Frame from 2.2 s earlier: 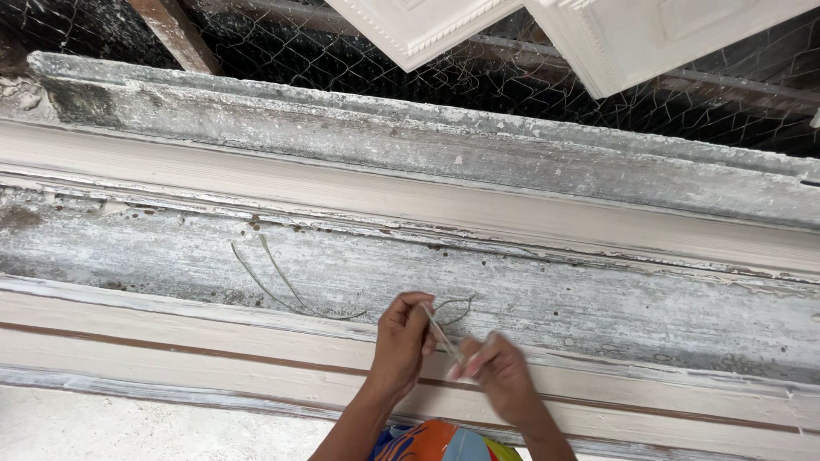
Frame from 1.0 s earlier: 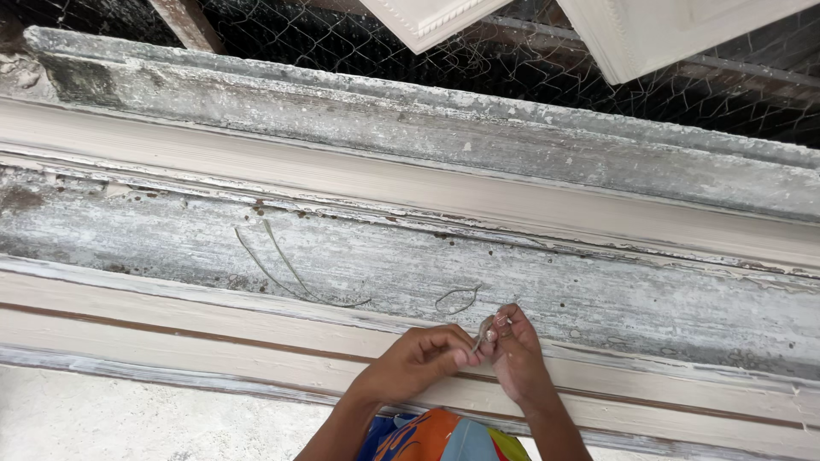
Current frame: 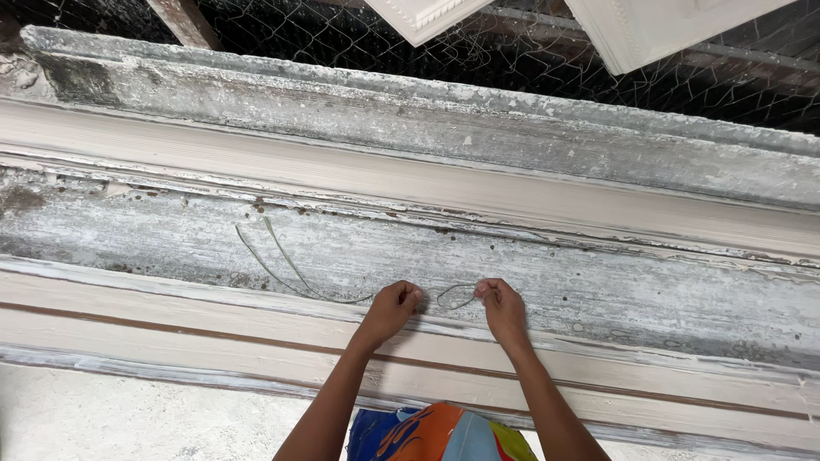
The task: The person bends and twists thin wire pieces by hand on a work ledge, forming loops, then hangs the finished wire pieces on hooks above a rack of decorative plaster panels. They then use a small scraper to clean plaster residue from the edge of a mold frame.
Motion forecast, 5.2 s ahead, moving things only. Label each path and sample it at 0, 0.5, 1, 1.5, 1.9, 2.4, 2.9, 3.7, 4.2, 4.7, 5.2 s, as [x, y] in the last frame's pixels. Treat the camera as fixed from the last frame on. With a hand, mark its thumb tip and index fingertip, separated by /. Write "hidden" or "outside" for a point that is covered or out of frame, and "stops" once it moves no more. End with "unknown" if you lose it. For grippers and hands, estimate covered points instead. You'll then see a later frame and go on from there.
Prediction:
thin grey-green wire piece: [302, 280] [291, 266] [309, 264] [475, 276] [479, 296] [471, 331] [458, 330] [470, 307] [476, 301] [478, 342] [469, 336]
left hand: [421, 293]/[423, 299] [351, 295]/[350, 297] [381, 285]/[385, 278] [473, 353]/[476, 342] [451, 317]/[458, 320] [464, 302]/[467, 299] [437, 335]/[449, 328] [450, 326]/[447, 324] [465, 357]/[469, 340] [453, 365]/[468, 355] [464, 314]/[469, 324]
right hand: [481, 286]/[478, 287] [501, 288]/[506, 275] [486, 299]/[478, 295] [477, 287]/[461, 286] [508, 276]/[491, 278] [478, 295]/[455, 293] [455, 331]/[450, 339] [463, 310]/[446, 307] [470, 330]/[457, 334] [469, 350]/[465, 354] [473, 324]/[479, 314]

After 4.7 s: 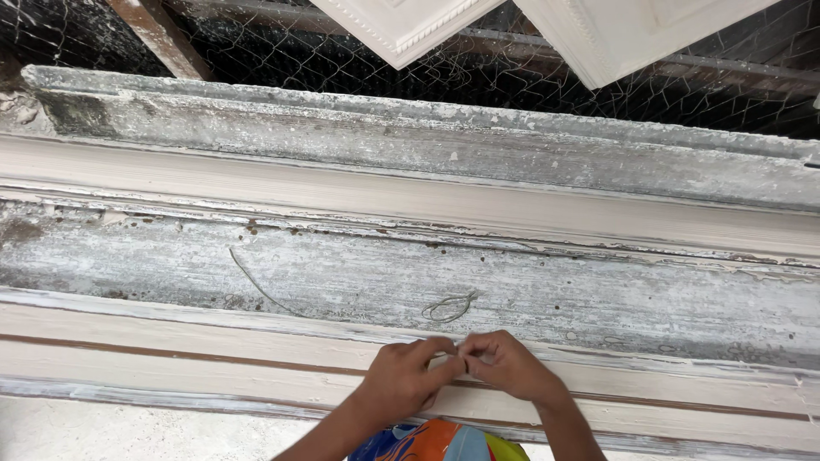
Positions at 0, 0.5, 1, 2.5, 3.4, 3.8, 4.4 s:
thin grey-green wire piece: [459, 353] [454, 348] [471, 342] [472, 332] [467, 328] [480, 347] [462, 320]
left hand: [444, 378]/[459, 368] [454, 326]/[459, 336] [460, 337]/[465, 339] [475, 336]/[470, 331] [451, 330]/[454, 341] [452, 341]/[445, 370] [428, 328]/[446, 332]
right hand: [461, 363]/[458, 367] [463, 336]/[468, 326] [476, 340]/[484, 339] [484, 333]/[485, 330] [475, 337]/[465, 332] [510, 343]/[508, 360] [497, 320]/[490, 319]

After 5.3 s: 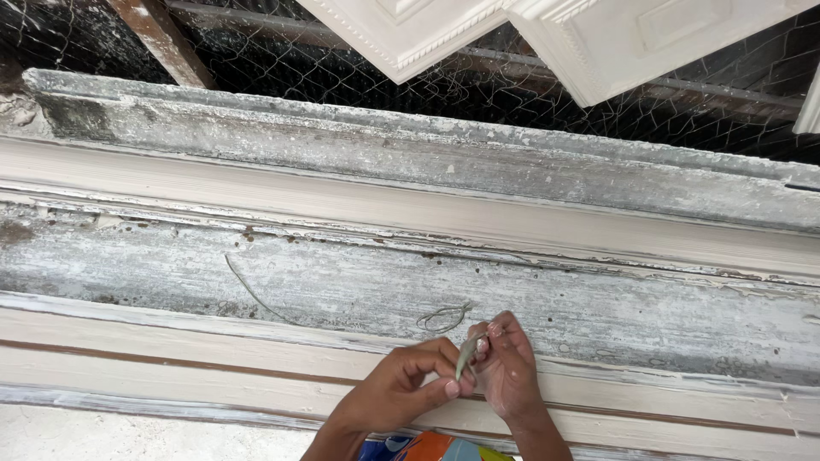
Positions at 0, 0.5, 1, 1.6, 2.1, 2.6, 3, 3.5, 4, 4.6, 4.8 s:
thin grey-green wire piece: [466, 355] [445, 335] [470, 341] [442, 334] [457, 338] [443, 340] [441, 318] stops
thin grey-green wire piece: [256, 300] [256, 300] [256, 300] [256, 300] [256, 300] [256, 300] [256, 300] [242, 287] [292, 261] [437, 361] [442, 363]
left hand: [455, 387]/[453, 398] [420, 321]/[427, 319] [453, 365]/[438, 368] [435, 331]/[440, 332] [447, 334]/[442, 340] [428, 354]/[422, 357] [425, 317]/[422, 323] [276, 287]/[255, 285] [299, 273]/[294, 266] [424, 323]/[436, 330] [437, 328]/[447, 339]
right hand: [496, 332]/[494, 335] [485, 345]/[486, 343] [496, 332]/[495, 331] [487, 334]/[484, 333] [479, 338]/[478, 338] [472, 337]/[471, 333] [481, 330]/[481, 318] [477, 338]/[473, 331] [468, 343]/[460, 340] [479, 309]/[466, 316] [473, 315]/[458, 320]

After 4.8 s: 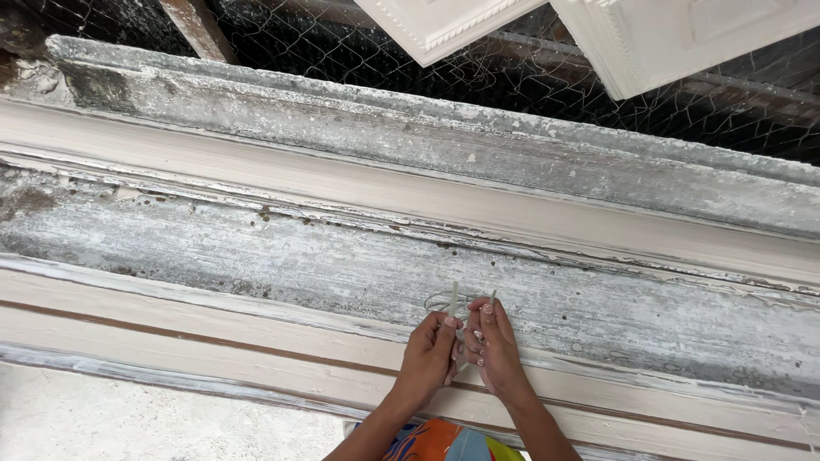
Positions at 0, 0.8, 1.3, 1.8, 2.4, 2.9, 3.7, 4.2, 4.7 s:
thin grey-green wire piece: [461, 359] [466, 335] [460, 339] [480, 317] [483, 305] [466, 321] [470, 346] [475, 352] [479, 345]
left hand: [451, 320]/[460, 331] [460, 329]/[462, 345] [436, 351]/[453, 342] [428, 317]/[434, 318] [454, 345]/[454, 341] [454, 379]/[471, 362] [458, 338]/[462, 340] [466, 333]/[470, 340] [464, 336]/[473, 340]
right hand: [487, 308]/[471, 313] [472, 313]/[455, 319] [459, 347]/[457, 354] [484, 326]/[471, 314] [465, 327]/[450, 323] [468, 354]/[455, 354] [468, 344]/[470, 341] [472, 343]/[486, 338] [477, 343]/[486, 339]

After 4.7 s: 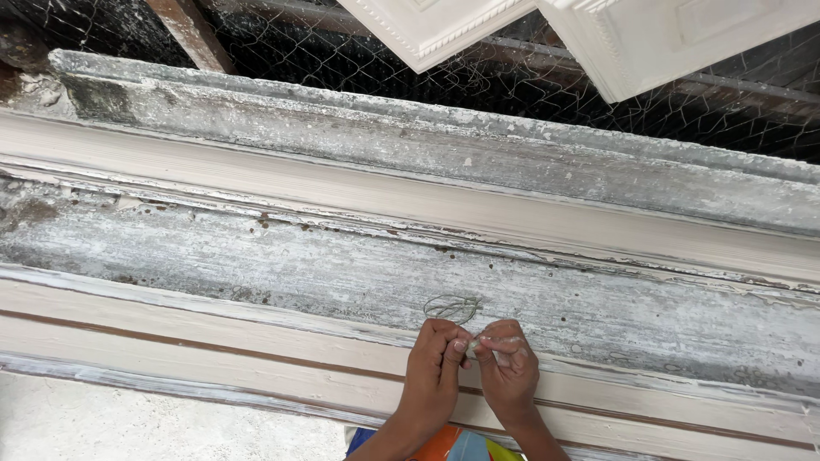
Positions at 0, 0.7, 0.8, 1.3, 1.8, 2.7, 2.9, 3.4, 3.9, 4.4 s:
left hand: [461, 338]/[471, 343] [463, 345]/[468, 349] [454, 340]/[460, 343] [457, 340]/[458, 340] [468, 343]/[468, 343] [465, 348]/[466, 340] [473, 352]/[476, 338] [463, 354]/[471, 363] [453, 338]/[456, 356] [463, 361]/[456, 381]
right hand: [475, 345]/[484, 341] [471, 342]/[470, 332] [468, 344]/[462, 334] [465, 345]/[465, 339] [477, 344]/[476, 337] [483, 346]/[481, 340] [483, 346]/[481, 340] [461, 350]/[452, 343] [487, 347]/[474, 352] [499, 351]/[495, 362]

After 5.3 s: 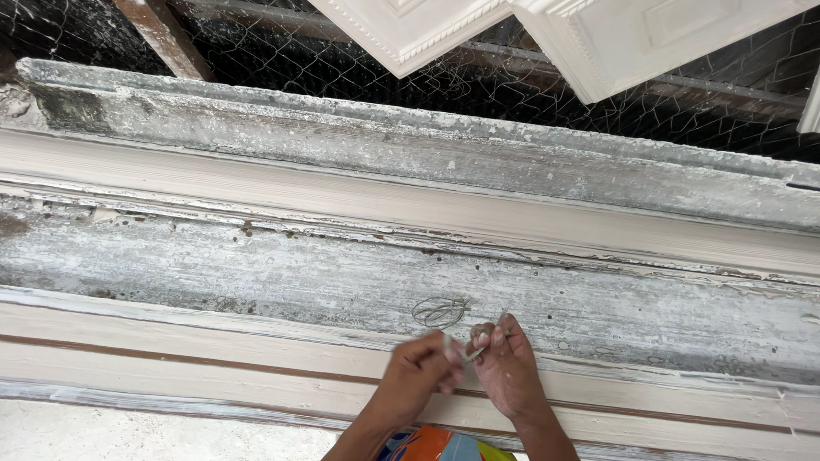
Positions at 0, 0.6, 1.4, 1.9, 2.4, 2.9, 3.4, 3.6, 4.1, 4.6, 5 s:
thin grey-green wire piece: [466, 352] [472, 347] [463, 359] [433, 357] [464, 367] [453, 335] [455, 356] [427, 344] [466, 358] [448, 333] [471, 352]
left hand: [452, 350]/[460, 356] [438, 353]/[454, 375] [422, 363]/[433, 383] [418, 323]/[429, 319] [461, 406]/[454, 408] [424, 328]/[440, 335] [449, 352]/[438, 355] [418, 313]/[413, 312] [461, 382]/[459, 390] [408, 312]/[418, 315] [458, 378]/[451, 377]
right hand: [494, 338]/[492, 344] [499, 331]/[501, 337] [493, 341]/[496, 342] [451, 393]/[462, 391] [485, 339]/[490, 341] [490, 345]/[493, 348] [477, 349]/[481, 351] [449, 373]/[457, 375] [478, 330]/[481, 334] [479, 338]/[483, 342] [485, 333]/[487, 338]

